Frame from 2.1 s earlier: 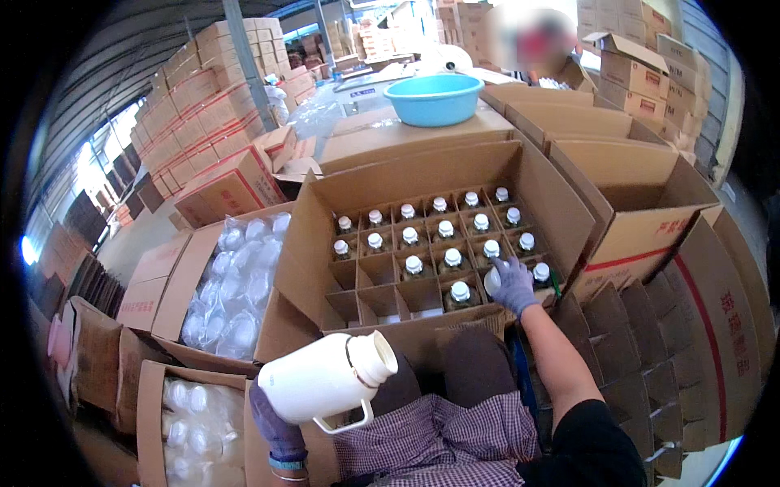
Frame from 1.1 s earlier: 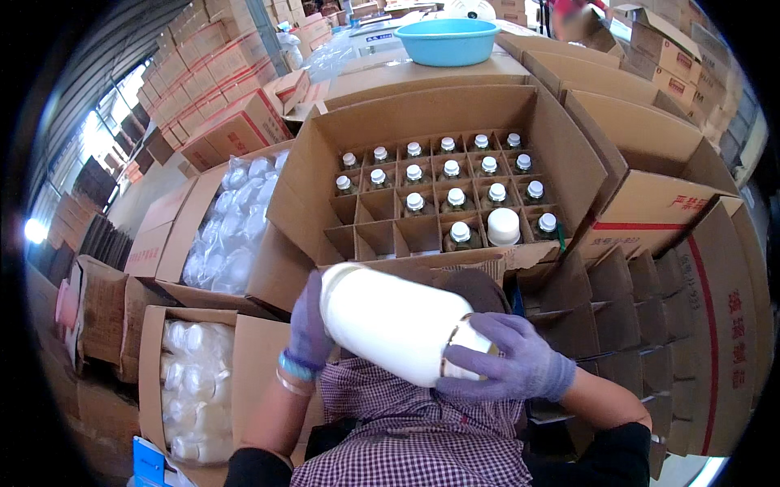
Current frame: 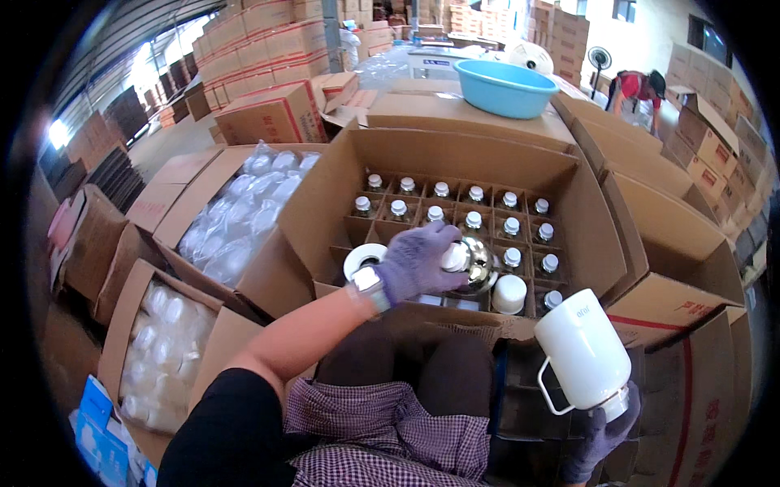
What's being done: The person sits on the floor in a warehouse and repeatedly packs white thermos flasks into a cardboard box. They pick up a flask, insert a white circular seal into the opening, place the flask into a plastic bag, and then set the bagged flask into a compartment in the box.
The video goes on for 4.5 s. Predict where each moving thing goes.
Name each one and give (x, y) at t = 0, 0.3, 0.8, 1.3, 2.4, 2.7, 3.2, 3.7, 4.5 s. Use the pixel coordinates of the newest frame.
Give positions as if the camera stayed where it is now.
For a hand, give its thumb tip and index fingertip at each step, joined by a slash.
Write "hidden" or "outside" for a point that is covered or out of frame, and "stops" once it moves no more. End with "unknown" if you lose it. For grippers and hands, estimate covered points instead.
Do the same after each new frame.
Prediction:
white thermos flask with handle: (584, 353) (545, 369) (414, 412) (377, 385) (317, 451) (324, 434) (319, 437) (306, 401) (321, 394)
silver glass liner with white stopper: (469, 262) (353, 357) (339, 428) hidden (352, 479) (362, 449) (349, 455) (372, 421) (344, 391)
left hand: (465, 281)/(456, 242) (368, 371)/(359, 273) (328, 449)/(326, 406) (337, 384)/(337, 348) (353, 435)/(357, 387) (361, 441)/(363, 393) (362, 445)/(363, 395) (345, 434)/(339, 370) (361, 400)/(374, 369)
right hand: (602, 404)/(631, 385) (614, 389)/(614, 362) (471, 374)/(463, 368) (423, 440)/(445, 393) outside/(327, 467) outside/(348, 433) outside/(341, 425) (337, 452)/(365, 388) (322, 399)/(323, 359)

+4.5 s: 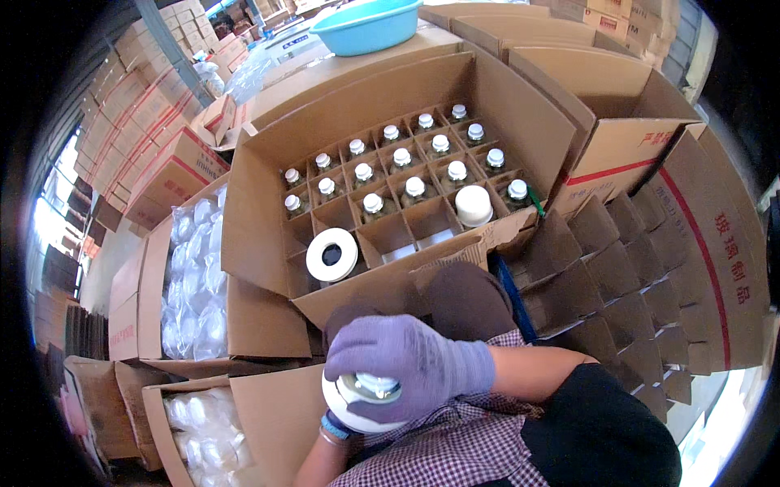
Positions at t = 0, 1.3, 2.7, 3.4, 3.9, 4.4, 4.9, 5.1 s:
white thermos flask with handle: (360, 399) (388, 354) (417, 360) (417, 360) (417, 360) (408, 343) (412, 366) (426, 358)
white thermos cup lid: (473, 205) (473, 205) (473, 205) (473, 205) (473, 205) (436, 400) (445, 416) (446, 417)
white round base with black center: (331, 254) (331, 254) (350, 257) (349, 312) (345, 309) (386, 290) (384, 312) (386, 310)
silver glass liner with white stopper: (375, 385) (371, 402) hidden hidden hidden hidden hidden hidden
left hand: (397, 382)/(390, 346) (364, 444)/(344, 448) (324, 285)/(345, 262) (409, 370)/(336, 298) (393, 355)/(335, 287) (361, 309)/(374, 288) (364, 352)/(385, 328) (418, 345)/(401, 306)
right hand: (359, 409)/(334, 373) (432, 325)/(406, 313) (372, 293)/(360, 228) (375, 318)/(369, 275) (361, 326)/(350, 257) (405, 283)/(388, 274) (408, 298)/(394, 307) (402, 290)/(383, 293)

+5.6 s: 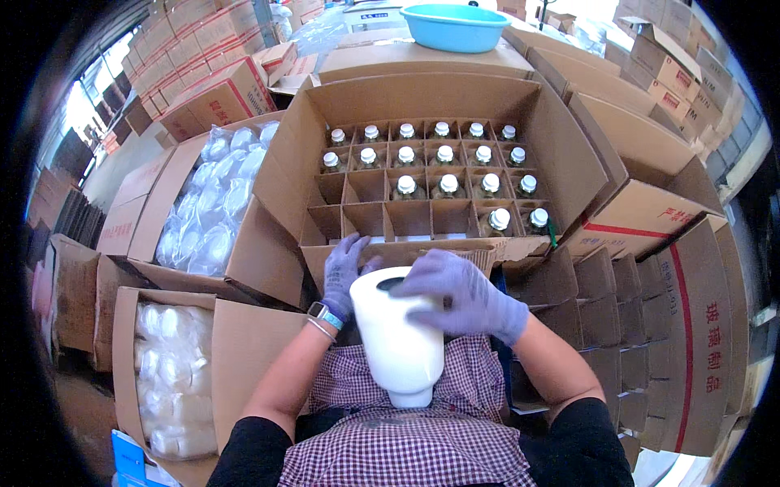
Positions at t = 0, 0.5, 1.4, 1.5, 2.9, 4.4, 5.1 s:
white thermos flask with handle: (401, 338) (445, 350) (427, 353) (429, 346) (427, 393) (405, 321) (405, 321)
white thermos cup lid: (411, 398) (401, 400) (382, 404) (384, 402) hidden (411, 384) (411, 384)
white round base with black center: (390, 284) (458, 300) (450, 308) (450, 305) (454, 390) hidden hidden
small green tool: (552, 233) (552, 233) (552, 233) (552, 233) (456, 357) (566, 247) (554, 242)
clear plastic bag: hidden hidden hidden hidden hidden (175, 399) (414, 179)
left hand: (377, 262)/(370, 240) (426, 379)/(403, 324) (403, 366)/(391, 321) (401, 366)/(389, 319) (398, 374)/(435, 342) (155, 368)/(152, 372) (320, 180)/(354, 107)
right hand: (418, 320)/(402, 295) (435, 331)/(427, 281) (448, 313)/(432, 278) (468, 277)/(461, 254) (493, 415)/(475, 408) (551, 206)/(561, 187) (421, 223)/(430, 189)

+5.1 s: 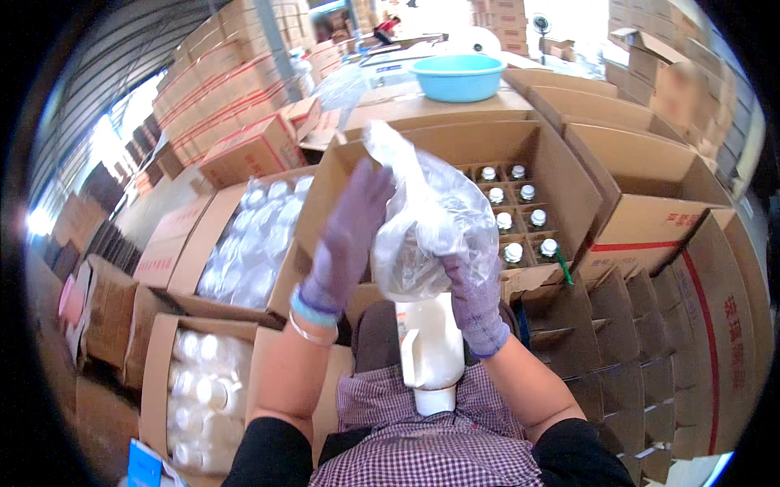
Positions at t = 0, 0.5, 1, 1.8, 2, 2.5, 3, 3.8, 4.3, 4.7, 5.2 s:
white thermos flask with handle: (430, 345) (430, 345) (428, 340) (682, 416) (659, 438) hidden hidden hidden hidden hidden hidden
white thermos flask with handle: (219, 394) (219, 394) (219, 394) (219, 394) (219, 394) (219, 394) (190, 386) (445, 378) (359, 307) (382, 316) (410, 314)
white thermos cup lid: (435, 401) (435, 401) (426, 409) (686, 457) (671, 460) hidden hidden hidden hidden hidden hidden
white thermos cup lid: (208, 392) (208, 392) hidden hidden hidden hidden (192, 369) (511, 376) (506, 240) (511, 252) (511, 252)
clear plastic bag: (429, 219) (418, 241) (431, 318) (677, 413) (660, 437) hidden hidden hidden hidden hidden hidden
left hand: (356, 219)/(379, 165) (365, 264)/(381, 259) (389, 363)/(390, 363) (412, 337)/(420, 325) (333, 305)/(338, 296) (200, 364)/(190, 361) (211, 381)/(176, 364) (395, 398)/(389, 375) (266, 341)/(277, 324) (307, 343)/(289, 327) (337, 329)/(331, 320)
right hand: (435, 254)/(443, 227) (461, 272)/(460, 260) (455, 417)/(460, 381) (674, 454)/(698, 444) (662, 459)/(680, 454) (664, 406)/(670, 404) (612, 283)/(612, 268) (498, 380)/(521, 352) (500, 256)/(506, 224) (435, 312)/(429, 302) (463, 321)/(461, 296)

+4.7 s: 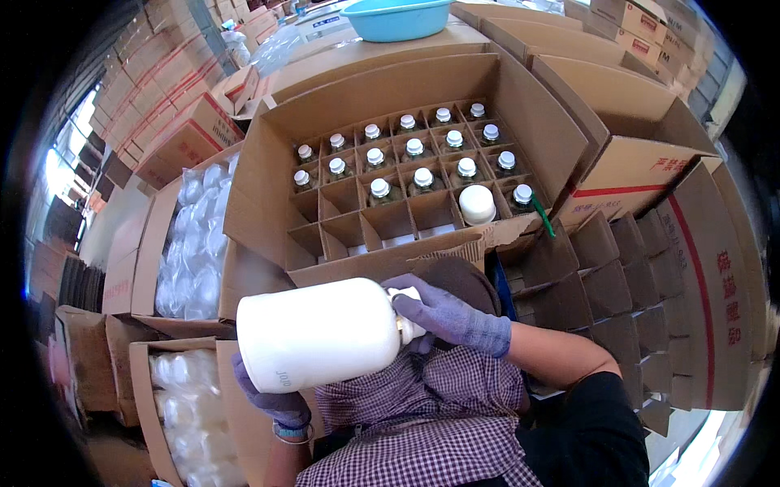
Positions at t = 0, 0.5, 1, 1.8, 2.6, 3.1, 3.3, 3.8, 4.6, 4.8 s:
white thermos flask with handle: (324, 334) (357, 321) (410, 271) (512, 240) (449, 320) (414, 348) (381, 359) (361, 414) (346, 402) (351, 408)
white round base with black center: hidden (265, 323) (322, 231) (347, 231) stops
silver glass liner with white stopper: (380, 190) (380, 190) (380, 190) (379, 189) (340, 381) (358, 391) (368, 397) (391, 408) (377, 408) (385, 412)
left hand: (262, 357)/(240, 341) (288, 336)/(281, 324) (305, 231)/(308, 220) (385, 197)/(368, 181) (384, 394)/(344, 314) (375, 382)/(348, 346) (340, 372)/(313, 323) (387, 394)/(361, 343) (365, 396)/(342, 347) (365, 399)/(342, 351)
right hand: (394, 299)/(387, 281) (430, 308)/(423, 272) (480, 309)/(476, 279) (575, 258)/(579, 238) (517, 272)/(500, 242) (488, 300)/(469, 289) (463, 381)/(463, 311) (386, 466)/(362, 387) (383, 469)/(361, 388) (393, 470)/(360, 372)

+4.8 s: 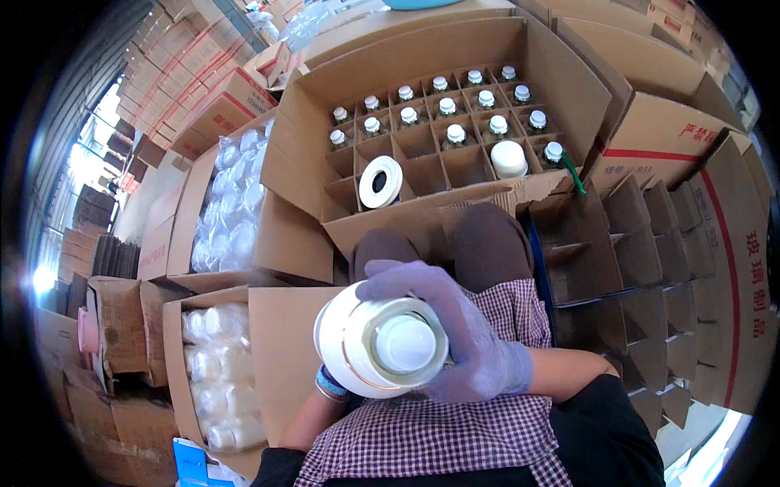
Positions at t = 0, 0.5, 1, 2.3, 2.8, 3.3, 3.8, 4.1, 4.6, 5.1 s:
white thermos flask with handle: (372, 340) (363, 384) (376, 363) (393, 355) (395, 353) (398, 356) (401, 351) stops
silver glass liner with white stopper: (405, 342) (415, 404) (408, 364) (419, 358) (428, 353) (435, 354) (438, 347) (424, 347) (430, 360) (438, 350)
left hand: (390, 344)/(372, 296) (387, 403)/(377, 346) (390, 380)/(371, 328) (385, 381)/(372, 328) (380, 372)/(365, 326) (375, 364)/(364, 326) (373, 362)/(363, 324) (386, 369)/(375, 322) unknown
right hand: (403, 398)/(380, 284) (428, 412)/(383, 367) (422, 347)/(428, 317) (427, 345)/(444, 334) (440, 341)/(458, 330) (450, 349)/(470, 337) (452, 336)/(476, 327) (430, 407)/(449, 304) (411, 413)/(426, 337) (409, 404)/(426, 294)

